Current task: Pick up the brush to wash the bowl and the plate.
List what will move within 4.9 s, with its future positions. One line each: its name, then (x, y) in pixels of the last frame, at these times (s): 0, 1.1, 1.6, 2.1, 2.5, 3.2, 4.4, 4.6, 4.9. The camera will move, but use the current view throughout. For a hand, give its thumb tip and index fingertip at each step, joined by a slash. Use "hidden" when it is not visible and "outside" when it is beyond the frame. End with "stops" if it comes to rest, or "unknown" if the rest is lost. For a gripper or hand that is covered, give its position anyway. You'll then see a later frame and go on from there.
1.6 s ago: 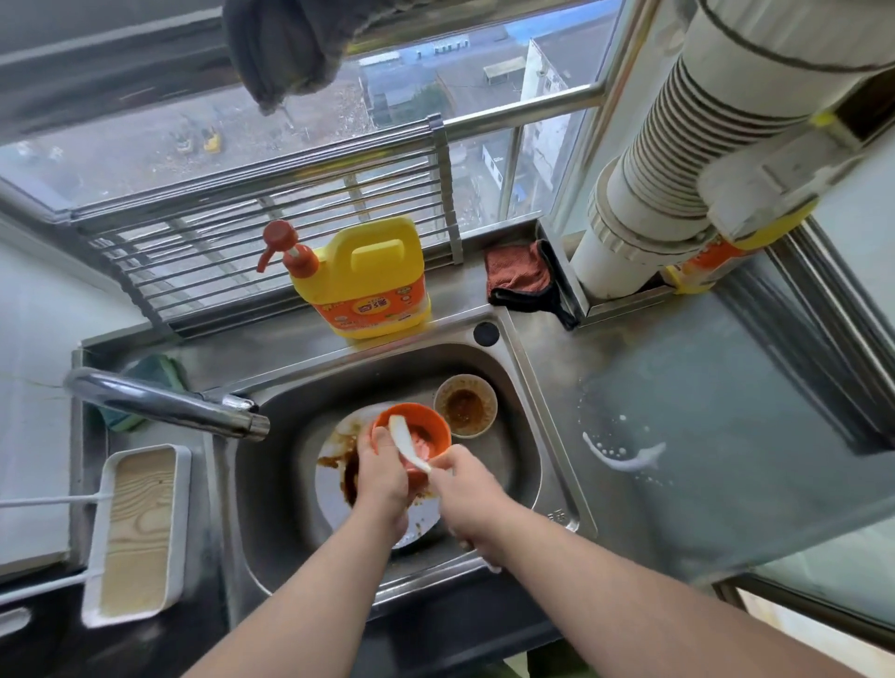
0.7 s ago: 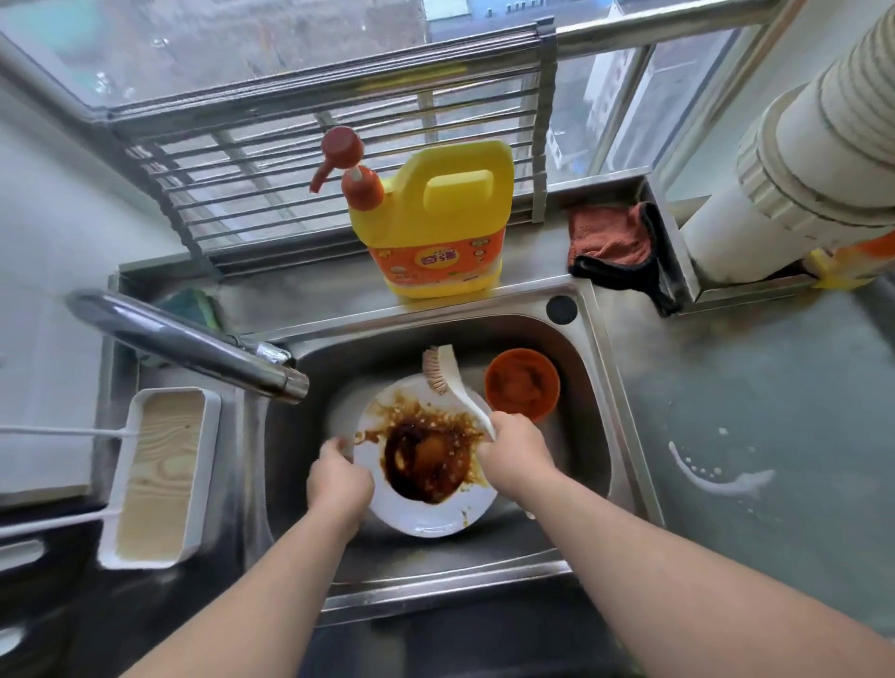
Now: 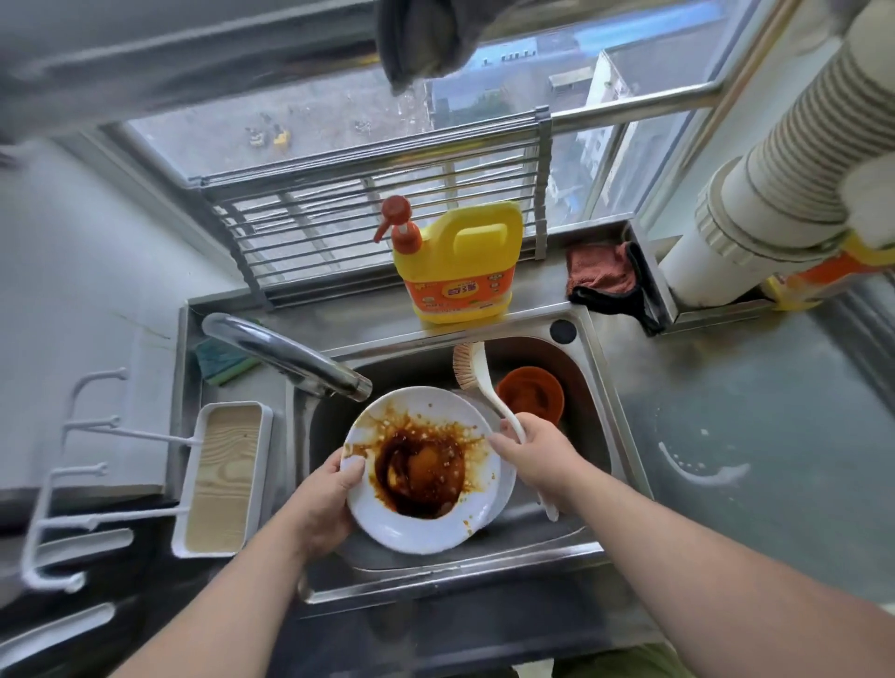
white dish brush: (495, 401) (431, 489) (445, 435) (466, 467) (442, 425) (414, 429) (445, 512) (497, 473) (490, 464)
white plate with heavy sauce stains: (422, 468) (398, 454) (415, 463) (395, 451) (418, 477) (437, 471) (402, 436) (400, 439) (399, 445)
left hand: (366, 457)/(380, 451) (339, 457)/(348, 450) (351, 461)/(362, 450) (330, 441)/(344, 432) (348, 469)/(360, 456) (363, 459)/(383, 448) (348, 441)/(362, 434) stops
right hand: (488, 433)/(491, 435) (474, 525)/(439, 495) (479, 467)/(457, 444) (506, 497)/(480, 478) (493, 457)/(454, 421) (451, 467)/(427, 443) (488, 541)/(472, 532) (547, 506)/(517, 490) (539, 496)/(501, 476)

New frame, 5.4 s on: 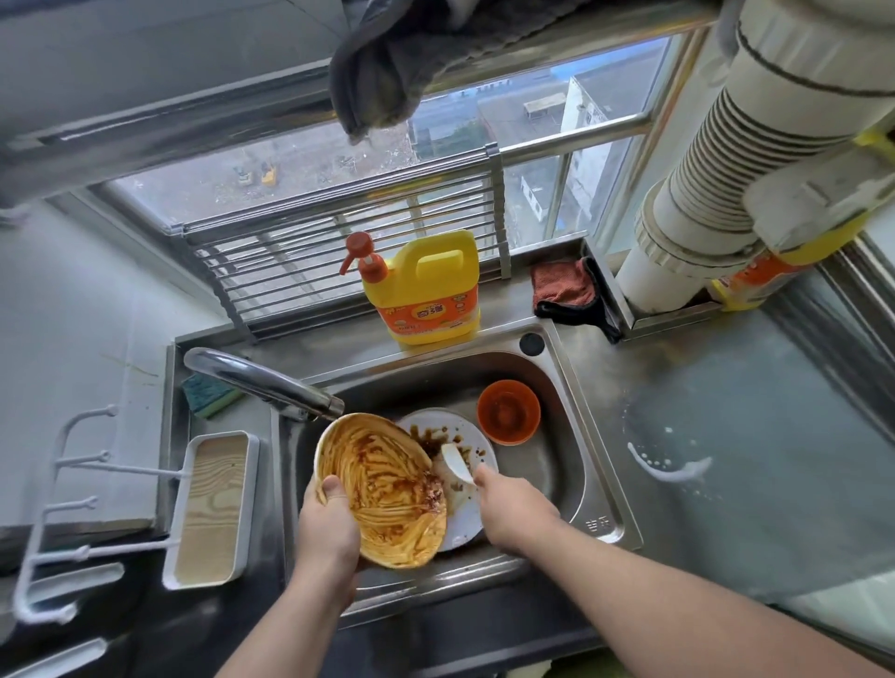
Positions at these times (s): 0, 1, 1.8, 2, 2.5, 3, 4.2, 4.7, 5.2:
white dish brush: (466, 474) (463, 474) (703, 389) (690, 377) (451, 464) (448, 454) (368, 479) (412, 508) (375, 502)
white plate with heavy sauce stains: (380, 489) (365, 471) (631, 418) stops
white plate with dark sauce and crumbs: (450, 475) (450, 475) (450, 475) (450, 475) (450, 475) (409, 483) (342, 506) (342, 512) (399, 497)
left hand: (322, 473)/(334, 467) (306, 464)/(316, 452) (555, 390)/(566, 391) (482, 407)/(489, 405) (387, 485)/(372, 484) (370, 478)/(374, 475) (279, 489)/(294, 487) (271, 490)/(285, 490) (332, 480)/(354, 478)
right hand: (497, 496)/(476, 483) (479, 498)/(476, 494) (717, 426)/(729, 431) (706, 420)/(721, 429) (479, 480)/(475, 472) (468, 474)/(473, 476) (405, 510)/(381, 483) (446, 547)/(427, 523) (407, 531)/(391, 522)

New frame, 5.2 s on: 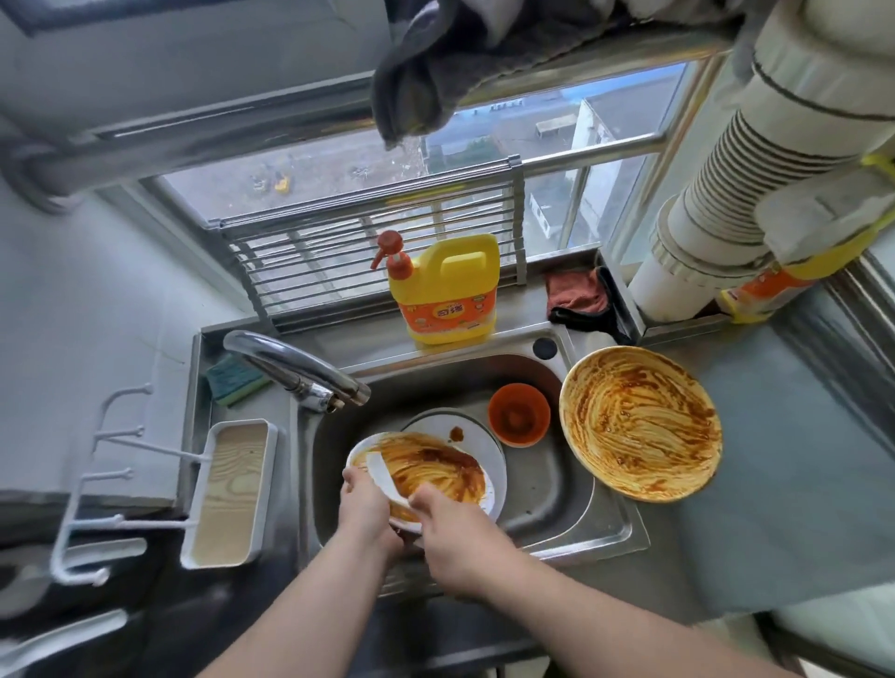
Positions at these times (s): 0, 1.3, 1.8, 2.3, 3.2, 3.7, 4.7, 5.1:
white dish brush: (392, 489) (483, 478) (412, 454) (501, 481) (519, 444) (603, 402) (461, 469) (456, 458)
white plate with dark sauce and crumbs: (420, 481) (413, 477) (441, 472) (414, 448) (463, 467) (544, 448) (645, 420) (645, 420)
white plate with light sauce stains: (459, 445) (459, 445) (459, 445) (459, 445) (459, 445) (459, 445) (459, 445) (402, 395)
left hand: (349, 469)/(369, 470) (348, 462)/(364, 461) (365, 452)/(393, 457) (352, 433)/(371, 435) (388, 429)/(422, 445) (468, 409)/(480, 421) (399, 494)/(385, 489) (385, 477)/(387, 485)
right hand: (422, 518)/(407, 509) (538, 521)/(503, 494) (438, 478)/(425, 468) (552, 514)/(529, 505) (550, 463)/(537, 458) (627, 450)/(626, 435) (493, 484)/(493, 483) (480, 475)/(481, 479)

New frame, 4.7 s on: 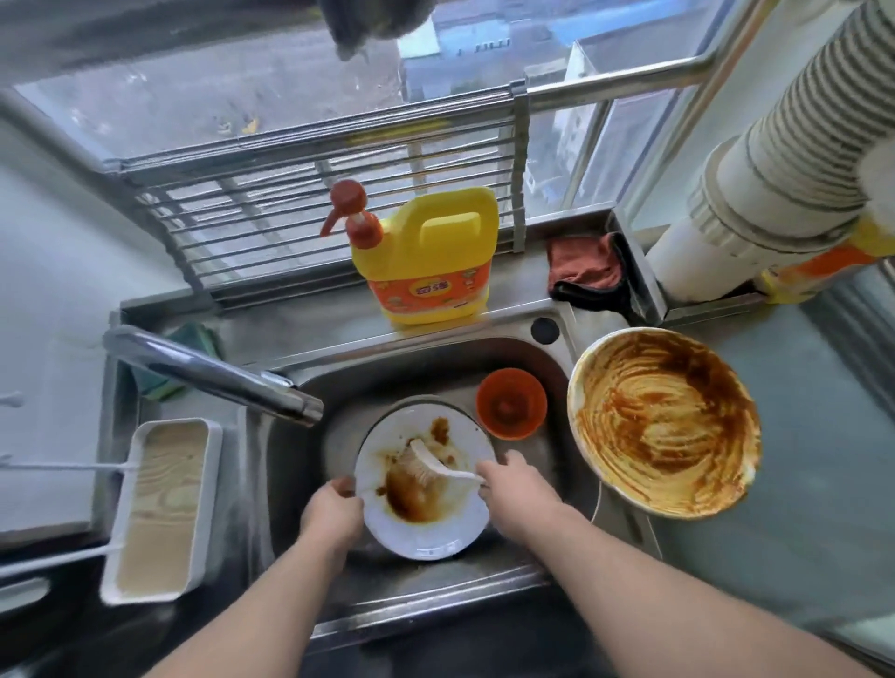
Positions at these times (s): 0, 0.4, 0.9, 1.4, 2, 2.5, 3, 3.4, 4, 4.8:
white dish brush: (445, 470) (439, 458) (394, 525) (360, 510) (449, 451) (456, 478) (460, 453) (328, 478) (424, 516) (452, 433)
white plate with light sauce stains: (424, 479) (411, 496) (354, 504) (352, 520) (363, 530) (348, 512) (332, 533) (356, 518) (326, 474) (331, 455)
left hand: (373, 499)/(357, 491) (356, 479)/(359, 486) (307, 461)/(333, 456) (309, 484)/(324, 477) (278, 461)/(316, 459) (276, 462)/(302, 451) (281, 486)/(301, 472) (266, 466)/(335, 461) (269, 452)/(294, 446) (266, 429)/(290, 421)
right hand: (482, 488)/(482, 486) (467, 478)/(468, 482) (457, 536)/(426, 512) (426, 549)/(393, 519) (514, 472)/(513, 479) (518, 499)/(522, 511) (521, 484)/(517, 477) (391, 498)/(401, 506) (491, 524)/(505, 539) (506, 433)/(516, 449)

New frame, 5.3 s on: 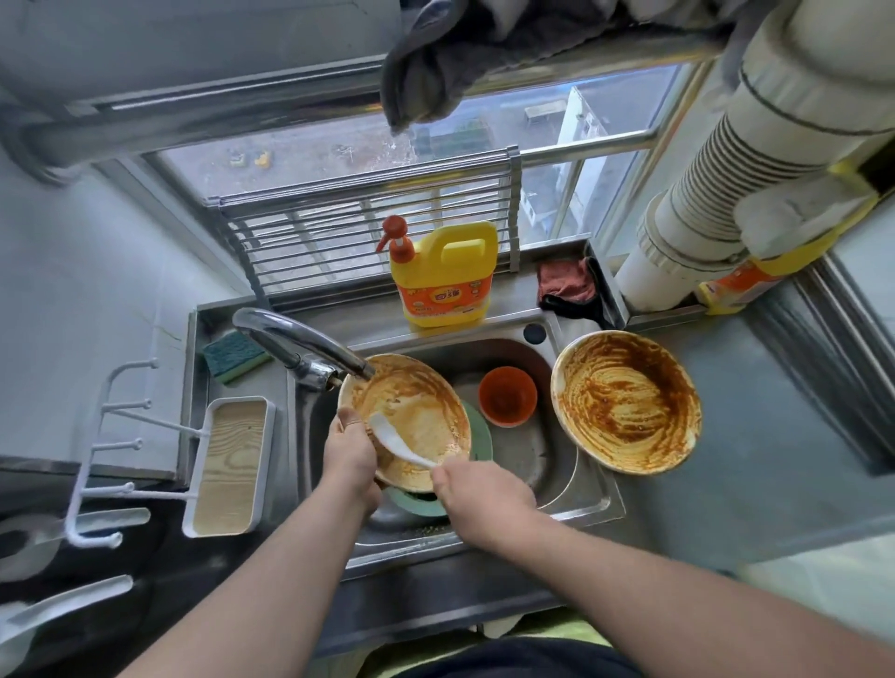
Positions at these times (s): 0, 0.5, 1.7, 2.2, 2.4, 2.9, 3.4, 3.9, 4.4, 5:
white dish brush: (406, 452) (414, 458) (689, 401) (454, 430) (452, 435) (449, 422) (457, 479) (451, 461) (469, 419) (423, 424)
white plate with light sauce stains: (404, 422) (410, 423) (627, 405) stops
pale green plate: (447, 475) (447, 475) (447, 475) (447, 475) (447, 475) (426, 433) (392, 444) (404, 442) (435, 446) (438, 444)
left hand: (344, 404)/(367, 408) (337, 396)/(367, 406) (553, 387)/(553, 368) (395, 480)/(372, 469) (399, 469)/(385, 467) (372, 437)/(388, 443) (340, 427)/(340, 421) (329, 434)/(341, 433) (357, 420)/(373, 421) (371, 416)/(384, 417)
right hand: (449, 474)/(452, 489) (456, 472)/(463, 497) (710, 442)/(724, 467) (483, 447)/(494, 456) (476, 446)/(484, 454) (475, 436)/(481, 451) (501, 492)/(481, 487) (499, 480)/(483, 478) (498, 431)/(479, 427) (461, 441)/(461, 447)

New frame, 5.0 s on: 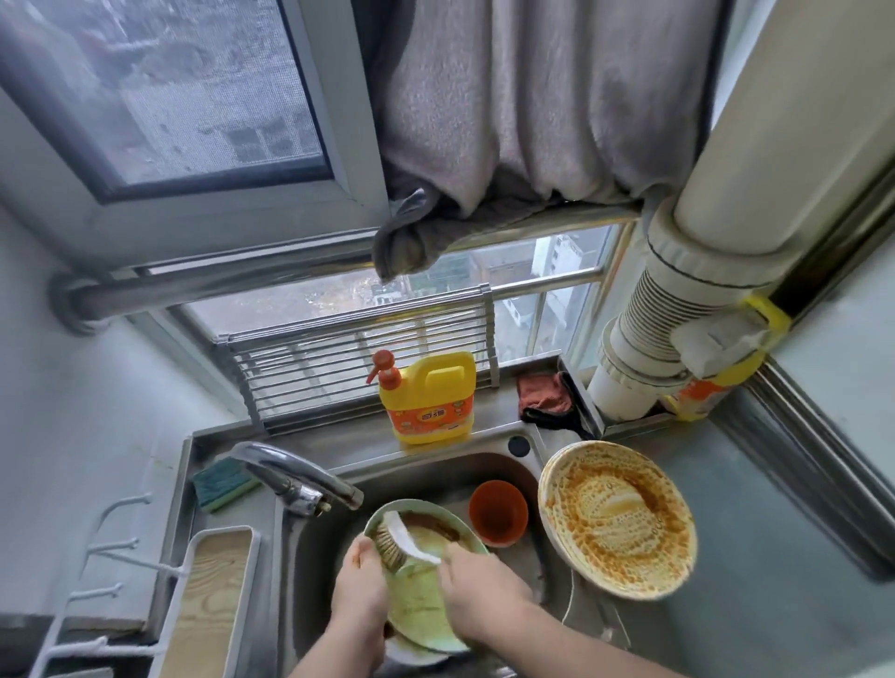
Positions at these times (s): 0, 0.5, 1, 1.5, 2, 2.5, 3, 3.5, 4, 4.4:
white dish brush: (411, 549) (389, 542) (399, 526) (446, 521) (467, 541) (453, 504) (473, 573) (471, 558) (509, 494) (662, 503)
pale green plate: (424, 575) (428, 543) (408, 571) (418, 571) (406, 560) (415, 556) (394, 542) (407, 558) (481, 531) (637, 518)
left hand: (359, 543)/(372, 542) (348, 519)/(364, 527) (331, 534)/(348, 530) (346, 548)/(358, 536) (336, 524)/(338, 510) (360, 515)/(353, 496) (327, 513)/(328, 511) (331, 535)/(335, 532) (394, 490)/(417, 495) (558, 486)/(559, 474)
right hand: (450, 567)/(450, 574) (435, 572)/(433, 580) (447, 542)/(444, 548) (489, 531)/(484, 538) (514, 548)/(506, 557) (480, 510)/(484, 534) (507, 586)/(524, 605) (504, 575)/(510, 592) (545, 518)/(554, 542) (693, 545)/(700, 559)

